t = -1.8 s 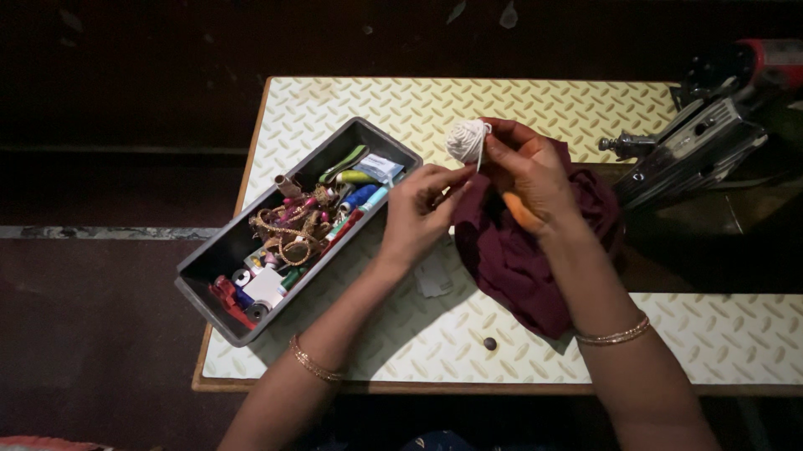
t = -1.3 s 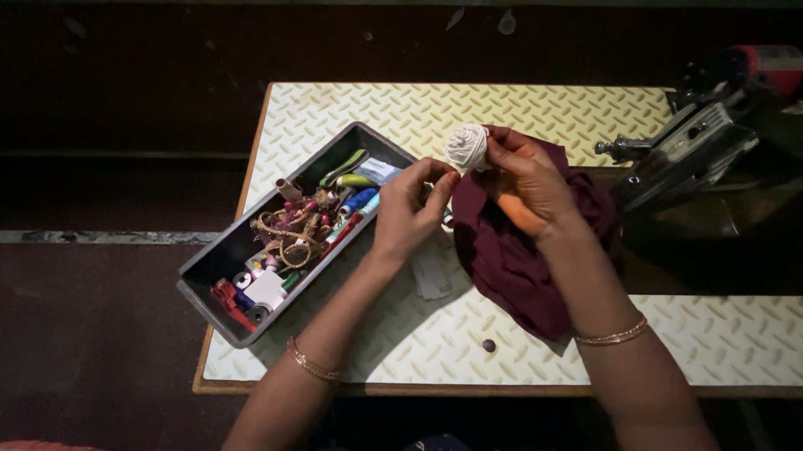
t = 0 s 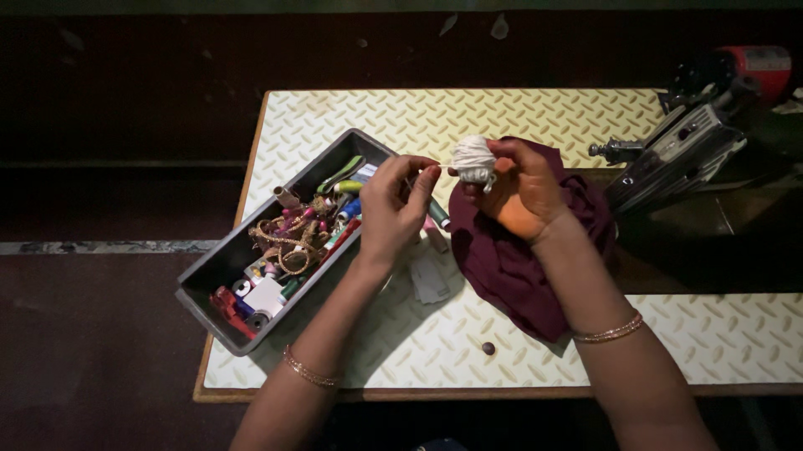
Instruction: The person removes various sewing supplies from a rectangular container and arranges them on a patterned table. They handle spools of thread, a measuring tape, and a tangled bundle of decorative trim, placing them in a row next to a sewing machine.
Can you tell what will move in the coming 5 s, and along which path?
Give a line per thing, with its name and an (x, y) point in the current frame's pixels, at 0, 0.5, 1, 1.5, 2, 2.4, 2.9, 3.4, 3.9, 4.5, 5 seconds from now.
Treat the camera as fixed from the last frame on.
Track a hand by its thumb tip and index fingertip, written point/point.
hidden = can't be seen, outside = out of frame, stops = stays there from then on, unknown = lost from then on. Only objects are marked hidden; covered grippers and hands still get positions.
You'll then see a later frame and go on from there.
white string ball: (473, 160) (456, 163) (461, 166) (453, 165) (457, 167) (450, 165) (451, 168) (452, 172) stops
left hand: (435, 170)/(432, 167) (439, 173)/(434, 179) (435, 171)/(438, 169) (437, 172)/(439, 169) (438, 172)/(435, 168) (441, 173)/(439, 166) (432, 170)/(431, 163) (436, 176)/(436, 165) (436, 182)/(434, 174) (438, 189)/(431, 178) (438, 179)/(441, 181)
right hand: (497, 144)/(477, 152) (488, 135)/(460, 142) (484, 142)/(457, 155) (471, 158)/(455, 157) (476, 149)/(453, 162) (468, 157)/(454, 161) (472, 151)/(451, 164) (469, 157)/(459, 158) (461, 162)/(457, 164) (455, 167)/(455, 166) (462, 161)/(461, 164)

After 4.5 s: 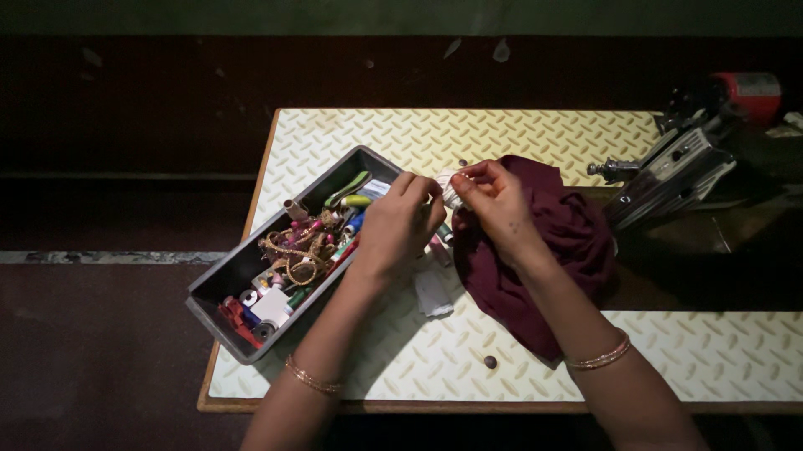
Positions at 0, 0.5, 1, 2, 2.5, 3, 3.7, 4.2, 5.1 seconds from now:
white string ball: (450, 189) (453, 190) (456, 188) (452, 187) (452, 189) (455, 190) (452, 179) (472, 162) (440, 189)
left hand: (441, 201)/(434, 191) (441, 192)/(444, 194) (430, 194)/(437, 184) (436, 192)/(439, 190) (426, 199)/(432, 175) (441, 198)/(439, 187) (437, 193)/(432, 188) (452, 199)/(445, 193) (452, 216)/(444, 154)
right hand: (458, 181)/(458, 180) (465, 175)/(464, 178) (470, 170)/(468, 179) (463, 177)/(456, 169) (465, 176)/(455, 175) (465, 177)/(455, 172) (459, 182)/(463, 163) (488, 165)/(488, 144) (475, 177)/(463, 161)

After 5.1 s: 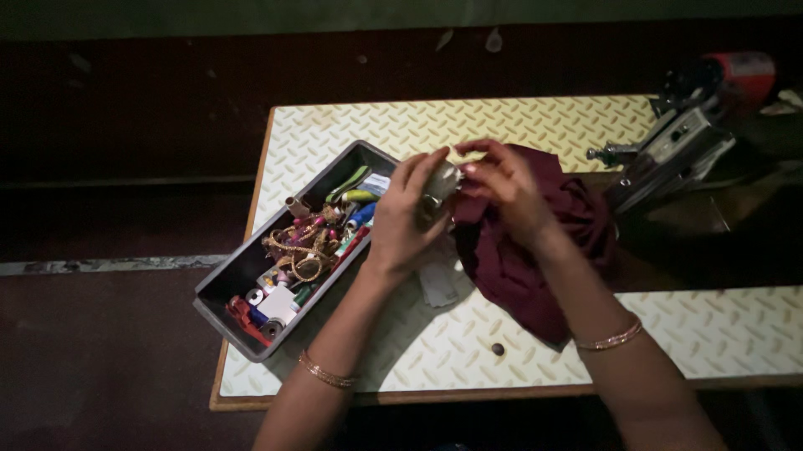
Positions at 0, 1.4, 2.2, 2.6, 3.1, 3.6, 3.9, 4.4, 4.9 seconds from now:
white string ball: (442, 180) hidden hidden (511, 248) (538, 284) stops
maroon cloth: (532, 248) (672, 299) (693, 326) stops
folded white paper packet: (438, 284) (438, 284) (473, 294) (485, 279) (490, 236) hidden hidden hidden hidden
orange thread spool: hidden (400, 254) (400, 254) (400, 254) (400, 254) (422, 244) (433, 238) (456, 268) (456, 268)
tan thread spool: hidden (419, 233) (419, 233) (419, 233) (419, 233) (434, 228) (444, 225) (462, 250) (462, 250)
pink thread spool: (441, 242) (441, 242) (441, 242) (441, 242) (441, 242) (434, 250) (460, 244) (481, 289) (481, 289)
dark green thread spool: (441, 223) (441, 223) (441, 223) (441, 223) (441, 223) (462, 230) (474, 234) hidden hidden
left hand: (454, 208)/(443, 147) (521, 268)/(521, 220) (472, 327)/(468, 309) (414, 306)/(411, 282) (417, 289)/(406, 272) (424, 275)/(426, 251) (454, 276)/(456, 249) (315, 236)/(299, 204) (314, 227)/(303, 218)
right hand: (475, 168)/(462, 153) (646, 290)/(676, 258) (496, 274)/(486, 251) (516, 242)/(504, 223) (489, 267)/(487, 256) (438, 250)/(434, 224) (467, 245)/(472, 222) (478, 239)/(480, 226) (480, 235)/(478, 226)

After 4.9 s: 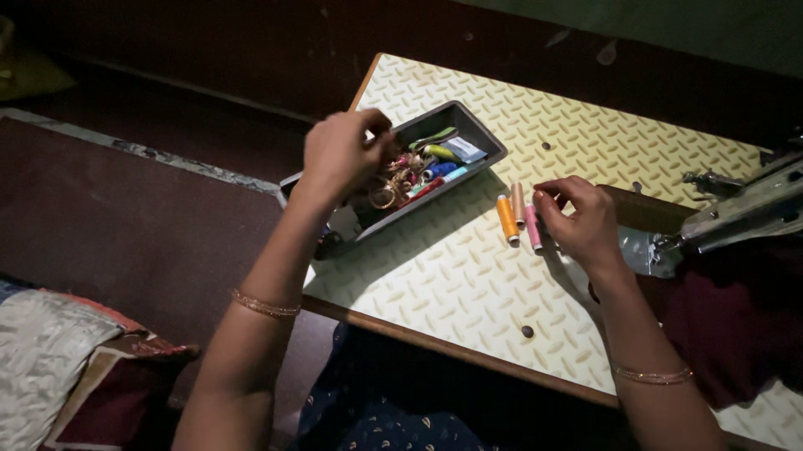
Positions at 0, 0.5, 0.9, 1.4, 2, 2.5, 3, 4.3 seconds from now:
gray rectangular container: (391, 179) (391, 179) (392, 176) (400, 160) stops
white thread spool: hidden (426, 115) (453, 152) (491, 154) (519, 137) (526, 127) (523, 130) (528, 114)
left hand: (392, 136)/(384, 127) (389, 104)/(398, 103) (430, 140)/(440, 130) (466, 150)/(477, 136) (438, 128)/(440, 116) (428, 138)/(428, 90) (490, 133)/(491, 125) (499, 123)/(499, 110)
right hand: (539, 196)/(540, 188) (511, 191)/(509, 182) (473, 204)/(471, 163) (512, 176)/(515, 146) (531, 158)/(538, 143) (544, 150)/(542, 140) (539, 155)/(539, 145) (538, 144)/(546, 131)

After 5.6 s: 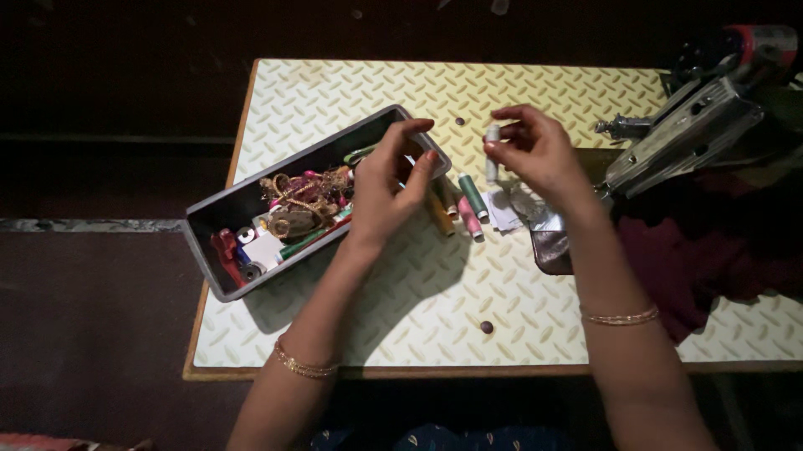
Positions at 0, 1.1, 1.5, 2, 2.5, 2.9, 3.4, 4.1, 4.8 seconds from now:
folded white paper packet: (503, 210) (503, 210) (529, 220) stops
orange thread spool: (440, 213) (440, 213) (440, 213) (440, 213) (438, 210) (446, 211) (453, 213) (453, 201) (453, 201)
tan thread spool: (447, 197) (447, 197) (447, 197) (447, 197) (453, 213) (458, 214) (468, 211) stops
dark green thread spool: (473, 197) (473, 197) (473, 197) (473, 197) (483, 223) (493, 214) stops
white thread spool: (492, 153) (501, 216) stops
left hand: (432, 155)/(429, 124) (476, 251)/(470, 164) (475, 246)/(469, 161) (448, 169)/(448, 133) (453, 243)/(435, 177) (453, 243)/(448, 185) (462, 251)/(459, 168) (495, 218)/(486, 181) (476, 222)/(463, 210)
right hand: (485, 145)/(489, 115) (495, 205)/(492, 168) (518, 222)/(513, 184) (473, 178)/(465, 157) (466, 190)/(447, 182) (482, 191)/(459, 175) (489, 191)/(459, 162) (505, 155)/(491, 132) (382, 145)/(368, 135)

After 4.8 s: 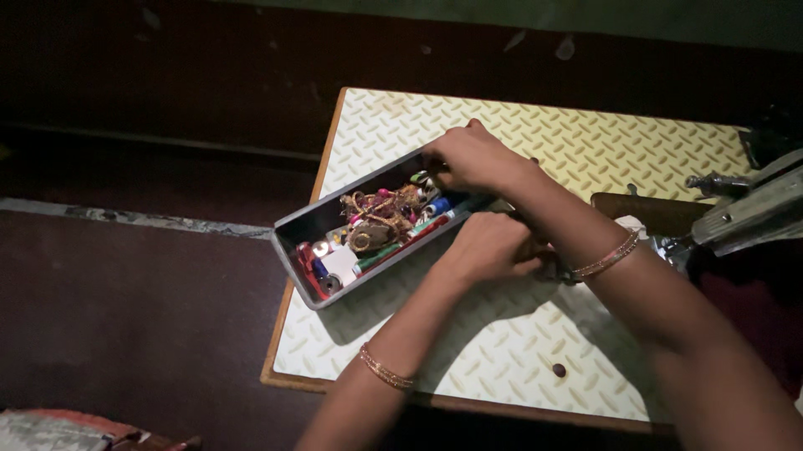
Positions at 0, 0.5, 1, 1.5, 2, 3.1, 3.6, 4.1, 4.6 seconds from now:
folded green strip: (436, 181) (424, 174) (431, 171) (503, 120) (588, 201) (601, 225) (593, 227) stops
small blue and black packet: (478, 194) (478, 194) (478, 194) (478, 194) (478, 194) (478, 194) (478, 194) (458, 176) (516, 163)
left hand: (535, 267)/(521, 252) (538, 264)/(526, 254) (539, 257)/(529, 245) (553, 258)/(548, 242) (540, 216)/(530, 166) (525, 209)/(529, 162) (534, 236)/(545, 211) (526, 267)/(516, 256) (543, 246)/(547, 232)
right hand: (442, 178)/(429, 166) (434, 182)/(436, 166) (432, 182)/(427, 162) (499, 107)/(490, 101) (556, 185)/(539, 158) (572, 205)/(555, 181) (550, 201)/(549, 185) (464, 191)/(462, 169) (528, 161)/(516, 146)

